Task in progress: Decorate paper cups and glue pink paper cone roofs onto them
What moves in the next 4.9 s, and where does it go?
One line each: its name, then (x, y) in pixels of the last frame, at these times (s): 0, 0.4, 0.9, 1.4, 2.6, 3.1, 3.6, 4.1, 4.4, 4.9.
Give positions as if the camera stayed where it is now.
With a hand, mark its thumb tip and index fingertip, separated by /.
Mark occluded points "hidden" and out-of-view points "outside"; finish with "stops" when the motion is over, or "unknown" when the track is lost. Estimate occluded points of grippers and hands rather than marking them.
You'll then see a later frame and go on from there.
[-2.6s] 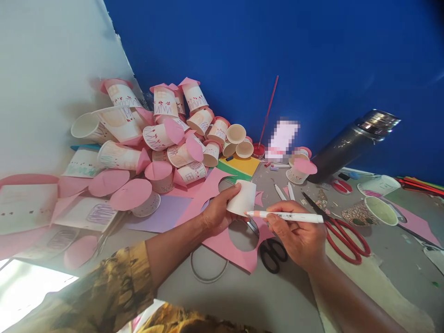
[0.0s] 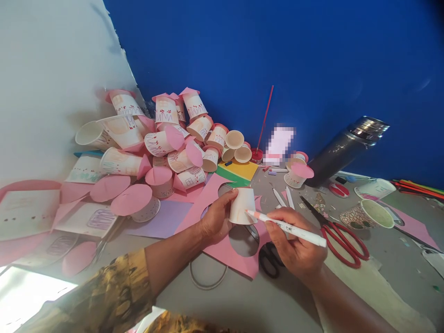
left hand: (238, 189)/(249, 192) (240, 191)/(249, 196) (240, 190)/(249, 193) (238, 189)/(249, 194) (240, 191)/(249, 192) (240, 191)/(249, 192) (240, 191)/(250, 192) (243, 194)/(252, 193) stops

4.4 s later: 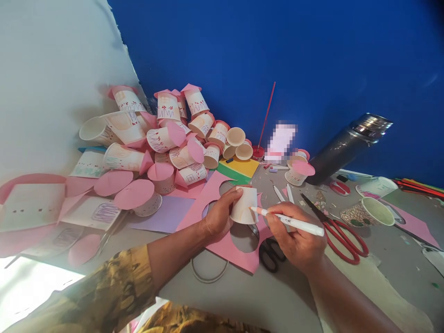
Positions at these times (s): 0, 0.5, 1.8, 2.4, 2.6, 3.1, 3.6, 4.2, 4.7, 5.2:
white acrylic marker with pink tip: (288, 220) (285, 224) (301, 215) (290, 221) (293, 216) (291, 221) (290, 223) (287, 225) (288, 228) (284, 227)
left hand: (244, 189)/(252, 189) (247, 190)/(253, 189) (244, 186)/(249, 189) (239, 186)/(248, 191) (239, 186)/(249, 191) (241, 187)/(251, 191) (243, 188)/(253, 191) (248, 192)/(254, 195) (252, 192)/(254, 197) (251, 192)/(253, 200)
right hand: (272, 213)/(269, 217) (269, 214)/(266, 219) (280, 210)/(278, 213) (272, 215)/(271, 221) (276, 213)/(274, 218) (272, 216)/(272, 222) (273, 217)/(272, 224) (268, 222)/(265, 227) (267, 224)/(263, 229) (269, 220)/(267, 226)

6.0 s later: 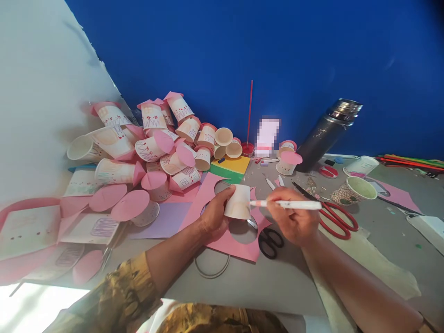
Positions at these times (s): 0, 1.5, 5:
white acrylic marker with pink tip: (286, 204) (269, 195) (271, 214)
right hand: (266, 203)/(265, 207) (259, 195)/(258, 197) (255, 212)/(254, 215)

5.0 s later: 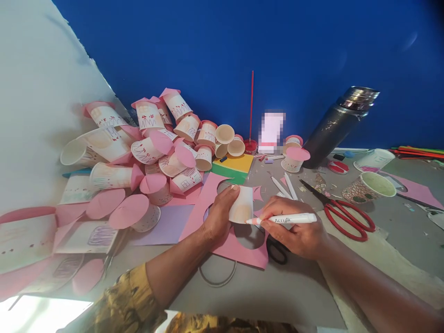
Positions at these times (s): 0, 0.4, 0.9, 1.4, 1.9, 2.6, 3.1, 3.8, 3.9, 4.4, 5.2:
white acrylic marker with pink tip: (282, 219) (284, 215) (280, 222) (307, 190) (290, 203) (294, 205) (289, 210) (281, 217) (283, 219) (283, 221) (287, 217)
left hand: (239, 185)/(241, 199) (242, 187)/(244, 200) (242, 186)/(243, 201) (233, 182)/(248, 190) (233, 183)/(247, 191) (235, 184)/(245, 194) (238, 185)/(244, 196) (243, 186)/(246, 197) stops
right hand: (264, 217)/(263, 220) (264, 217)/(262, 222) (263, 218)/(261, 223) (288, 188)/(285, 191) (272, 203)/(270, 206) (273, 203)/(273, 207) (269, 206)/(270, 210) (263, 215)/(262, 219) (264, 215)/(262, 218) (265, 217)/(263, 222) (265, 217)/(263, 223)

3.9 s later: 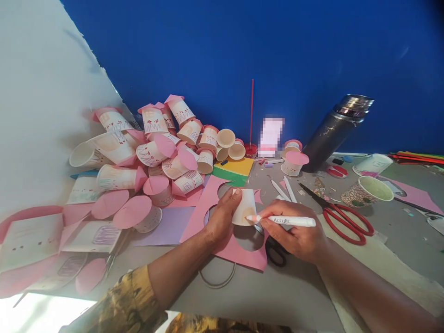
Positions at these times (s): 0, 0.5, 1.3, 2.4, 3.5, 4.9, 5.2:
white paper cup: (245, 207) (245, 208) (245, 208) (239, 202) (241, 198) (241, 206) (240, 206)
white acrylic marker with pink tip: (281, 220) (281, 222) (285, 218) (297, 183) (270, 198) hidden hidden
white acrylic marker with orange tip: (291, 208) (291, 208) (291, 208) (291, 208) hidden (279, 207) (278, 207)
left hand: (242, 188)/(245, 199) (245, 190)/(245, 199) (245, 190)/(246, 201) (231, 183)/(246, 189) (234, 183)/(235, 186) (238, 185)/(238, 197) (237, 185)/(240, 196)
right hand: (262, 216)/(260, 220) (263, 218)/(262, 223) (263, 218)/(262, 224) (284, 181)/(280, 174) (270, 194)/(259, 187) (266, 208)/(262, 207) (264, 208)/(261, 209)

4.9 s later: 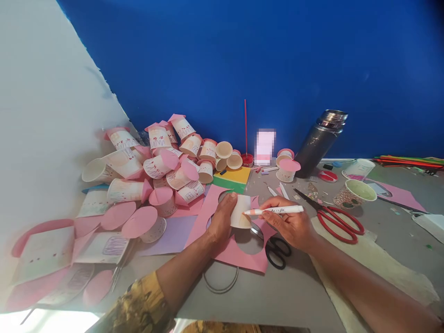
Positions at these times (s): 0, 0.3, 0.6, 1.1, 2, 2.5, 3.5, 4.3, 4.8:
white acrylic marker with pink tip: hidden hidden hidden hidden (269, 207) (285, 184) (282, 209) (280, 210) (279, 213)
white acrylic marker with orange tip: (275, 210) (274, 210) (274, 213) (275, 214) (283, 213) (289, 212) hidden hidden hidden
left hand: (237, 192)/(238, 203) (237, 193)/(239, 202) (238, 193)/(241, 203) (240, 194)/(240, 204) (237, 194)/(244, 195) (236, 194)/(244, 198) (240, 196)/(247, 202) stops
right hand: (263, 211)/(260, 211) (261, 212)/(259, 213) (261, 213)/(259, 216) (261, 217)/(258, 219) (268, 202)/(257, 195) (281, 181)/(276, 186) (267, 208)/(265, 207) (267, 208)/(264, 209) (264, 212)/(263, 214)

